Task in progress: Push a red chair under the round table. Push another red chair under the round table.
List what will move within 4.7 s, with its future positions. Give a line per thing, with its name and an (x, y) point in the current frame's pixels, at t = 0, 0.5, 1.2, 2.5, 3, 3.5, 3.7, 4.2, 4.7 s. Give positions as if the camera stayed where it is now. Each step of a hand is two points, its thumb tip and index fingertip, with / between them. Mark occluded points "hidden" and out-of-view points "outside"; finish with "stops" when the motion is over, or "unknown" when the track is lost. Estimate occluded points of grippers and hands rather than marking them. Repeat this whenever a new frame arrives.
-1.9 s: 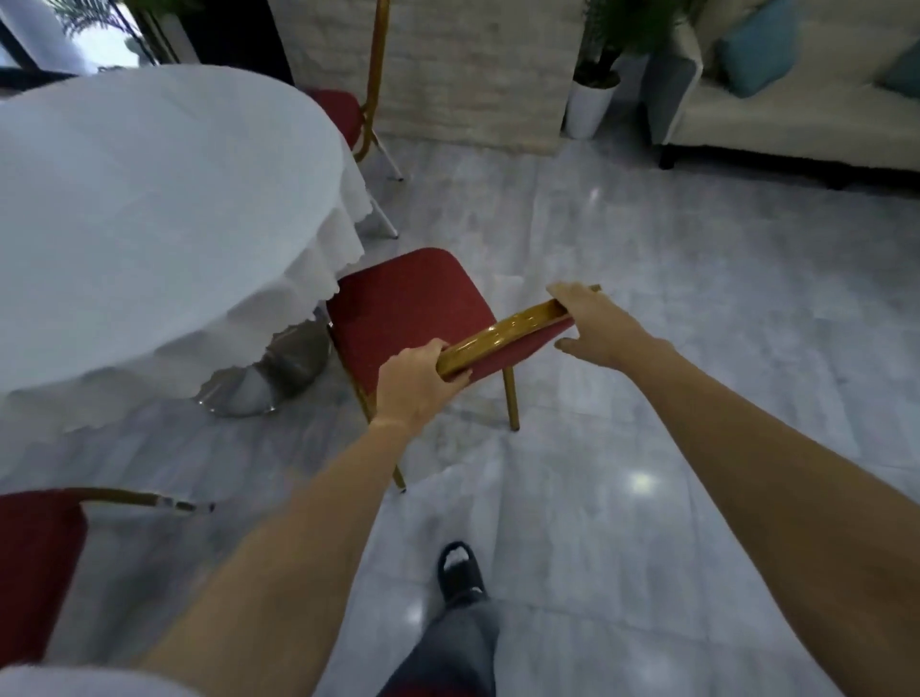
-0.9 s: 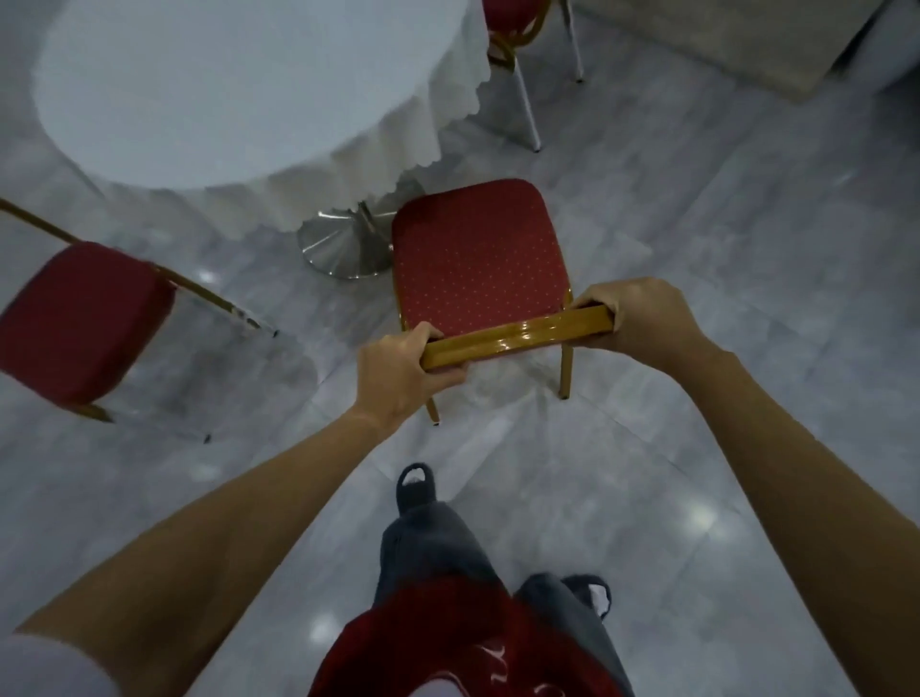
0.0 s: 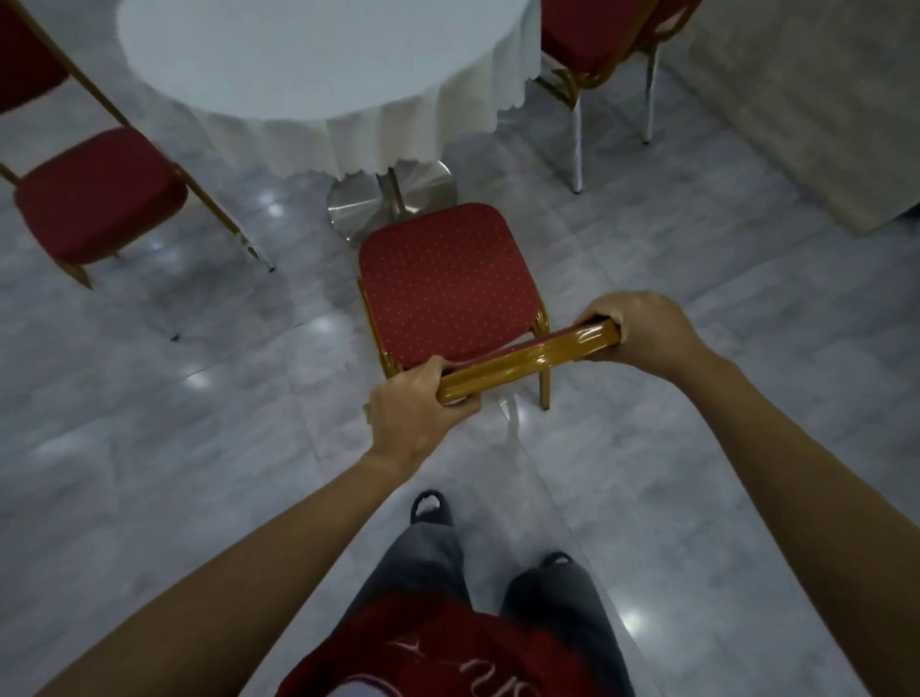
red chair with gold legs: (460, 305) (459, 305) (444, 275) (421, 226) (421, 262) stops
left hand: (482, 388)/(449, 373) (491, 391)/(447, 383) (468, 299)/(417, 314) (401, 152)/(381, 145) (578, 74)/(563, 61) (772, 52)/(747, 36) (812, 31)/(787, 16) outside outside
right hand: (577, 357)/(580, 332) (582, 362)/(607, 332) (551, 263)/(577, 249) (477, 146)/(484, 122) (615, 99)/(629, 86) (838, 52)/(866, 30) (886, 35)/(914, 13) outside outside

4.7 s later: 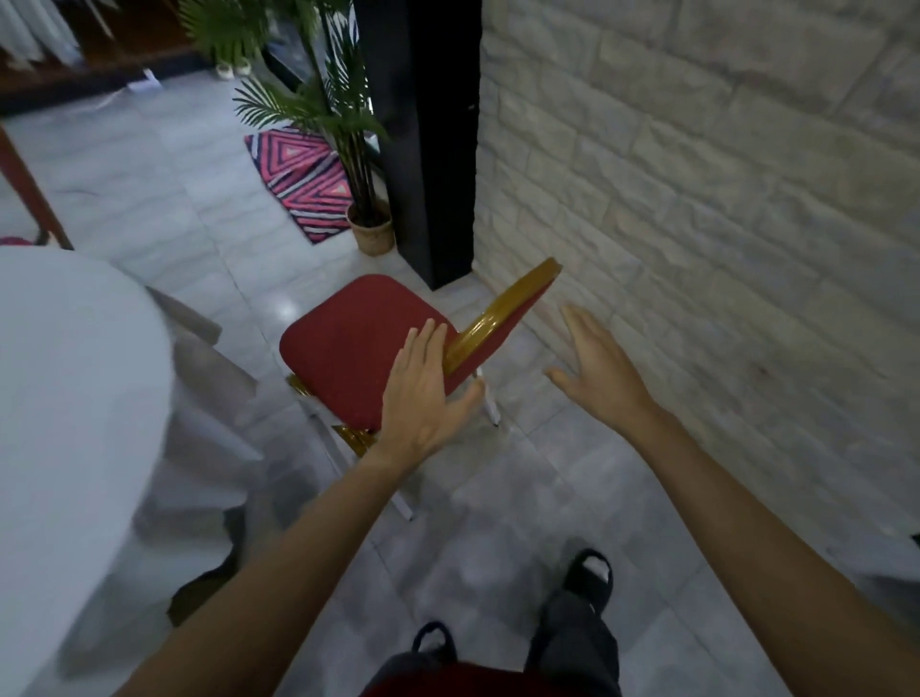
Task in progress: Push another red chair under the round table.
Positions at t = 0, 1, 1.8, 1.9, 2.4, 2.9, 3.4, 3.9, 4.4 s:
red chair with white legs: (395, 352) (394, 351) (393, 357) (393, 360) (415, 353) (428, 339) (434, 320) (427, 324) (390, 337)
left hand: (483, 372)/(441, 320) (469, 357)/(446, 353) (529, 327)/(495, 344) (544, 316)/(517, 331) (583, 245)/(575, 256) (591, 191)/(577, 195) (579, 165)/(548, 163) (578, 164)/(563, 160) (527, 170)/(514, 177)
right hand: (545, 367)/(565, 303) (518, 309)/(503, 303) (555, 289)/(538, 288) (565, 276)/(551, 275) (566, 203)/(557, 208) (553, 154)/(540, 163) (539, 109)/(538, 112) (527, 123)/(518, 129) (476, 133)/(469, 138)

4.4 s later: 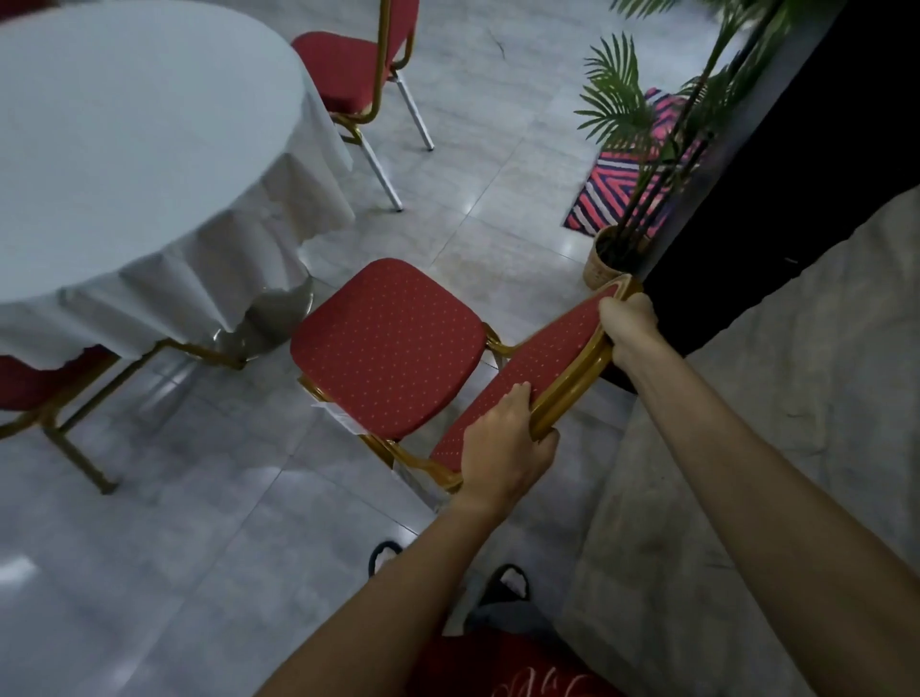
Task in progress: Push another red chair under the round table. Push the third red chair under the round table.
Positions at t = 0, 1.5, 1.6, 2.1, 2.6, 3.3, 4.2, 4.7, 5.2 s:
red chair with white legs: (431, 362) (339, 301) (337, 303) (338, 285) stops
left hand: (552, 421)/(537, 405) (329, 260)/(326, 252) (339, 243)/(333, 228) (451, 156)/(441, 124) (531, 138)/(512, 119) (477, 26)/(452, 21) outside outside outside
right hand: (610, 307)/(601, 302) (382, 167)/(383, 187) (394, 166)/(409, 184) (489, 170)/(519, 156) (579, 133)/(595, 108) (511, 16)/outside outside outside outside

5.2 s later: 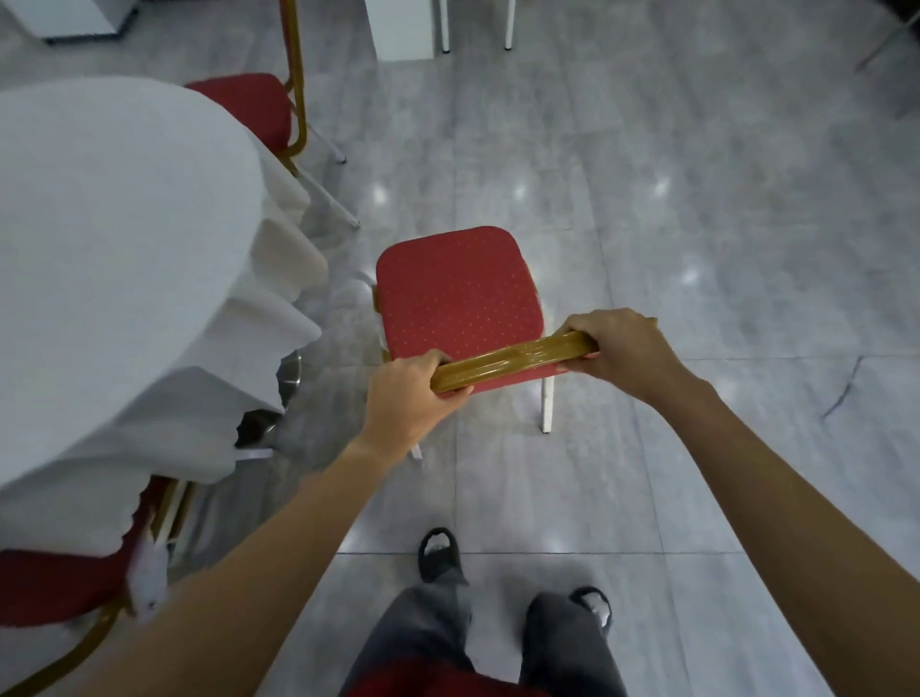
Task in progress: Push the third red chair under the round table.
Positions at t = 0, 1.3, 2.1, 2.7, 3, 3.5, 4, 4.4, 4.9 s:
red chair with white legs: (467, 313) (481, 313) (499, 314) (512, 328) (487, 329) (404, 330) (345, 328) (333, 330) (332, 334)
left hand: (474, 382)/(451, 368) (671, 310)/(639, 321) (764, 225)/(747, 238) (819, 195)/(787, 239) (767, 195)/(742, 239) (601, 195)/(581, 240) (466, 189)/(443, 238) (405, 209)/(386, 241) (400, 206)/(380, 231)
right hand: (560, 366)/(561, 347) (716, 249)/(708, 241) (763, 164)/(743, 156) (778, 158)/(755, 152) (734, 158)/(707, 156) (586, 155)/(562, 154) (464, 157)/(441, 151) (416, 159)/(397, 152) (414, 162)/(388, 153)

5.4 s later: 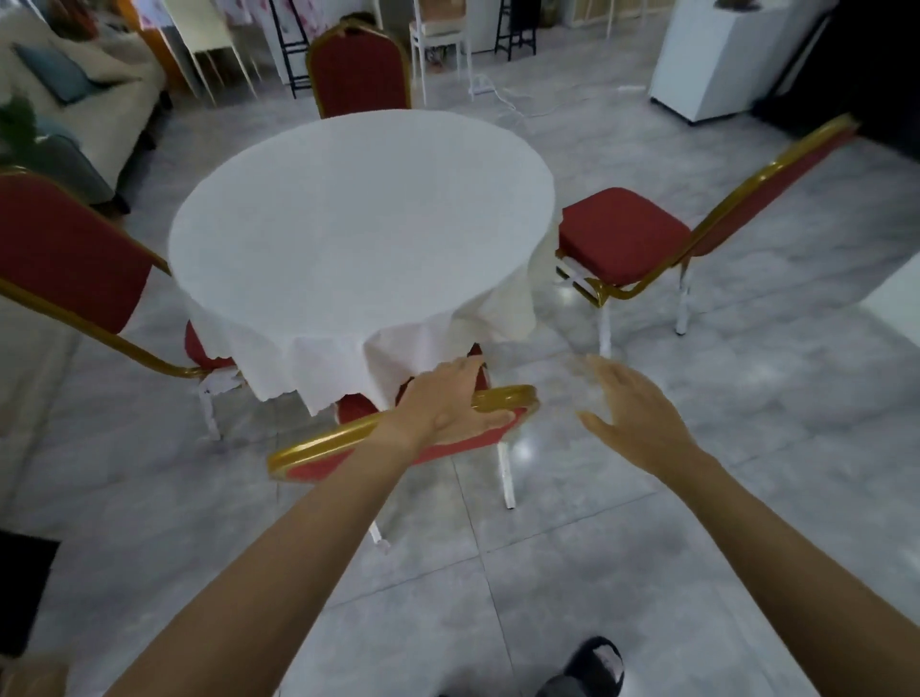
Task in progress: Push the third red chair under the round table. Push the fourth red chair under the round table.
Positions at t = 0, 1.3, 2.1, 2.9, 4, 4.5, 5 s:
red chair with white legs: (647, 234) (647, 234) (650, 234) (650, 226) (694, 210) (679, 206) (671, 198)
left hand: (514, 409)/(485, 357) (819, 176)/(782, 144) (803, 162)/(784, 161) (829, 143)/(797, 156) (908, 86)/(883, 107) (865, 80)/(862, 85) (840, 60)/(834, 70)
right hand: (579, 413)/(586, 365) (882, 205)/(906, 171) (835, 143)/(825, 131) (848, 127)/(835, 125) (881, 76)/(871, 77) (838, 62)/(831, 61) (803, 54)/(795, 52)

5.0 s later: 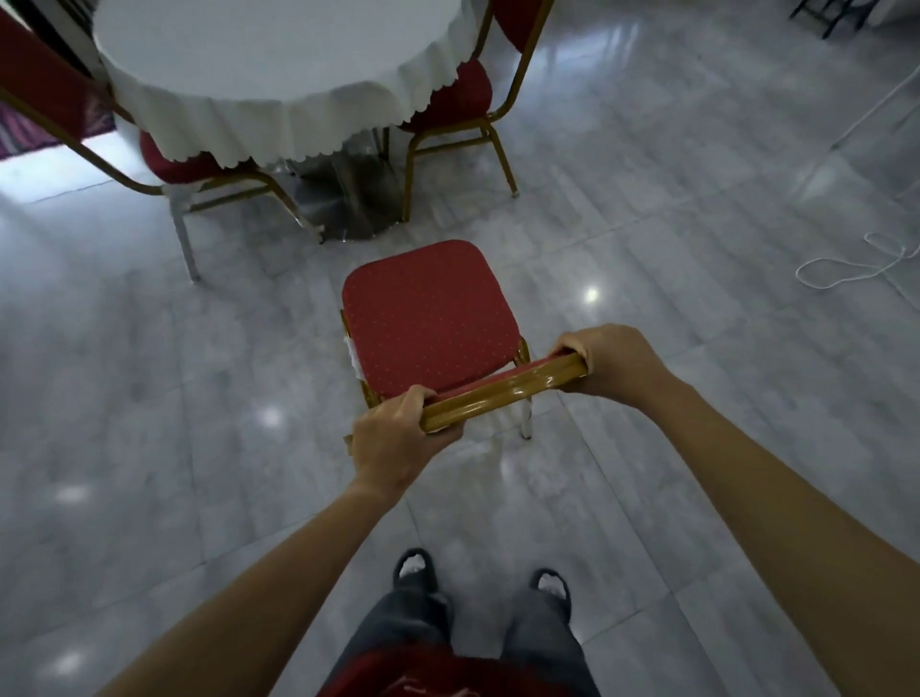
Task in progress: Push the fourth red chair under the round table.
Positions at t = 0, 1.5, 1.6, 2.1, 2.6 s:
red chair with white legs: (443, 338) (387, 180) (375, 164) (347, 122) (347, 117)
left hand: (463, 416)/(429, 399) (381, 210)/(342, 231) (369, 191)/(331, 212) (333, 130)/(305, 142) (338, 129)/(309, 130)
right hand: (553, 380)/(557, 362) (442, 202)/(468, 184) (429, 182)/(453, 168) (393, 129)/(406, 107) (395, 117)/(403, 98)

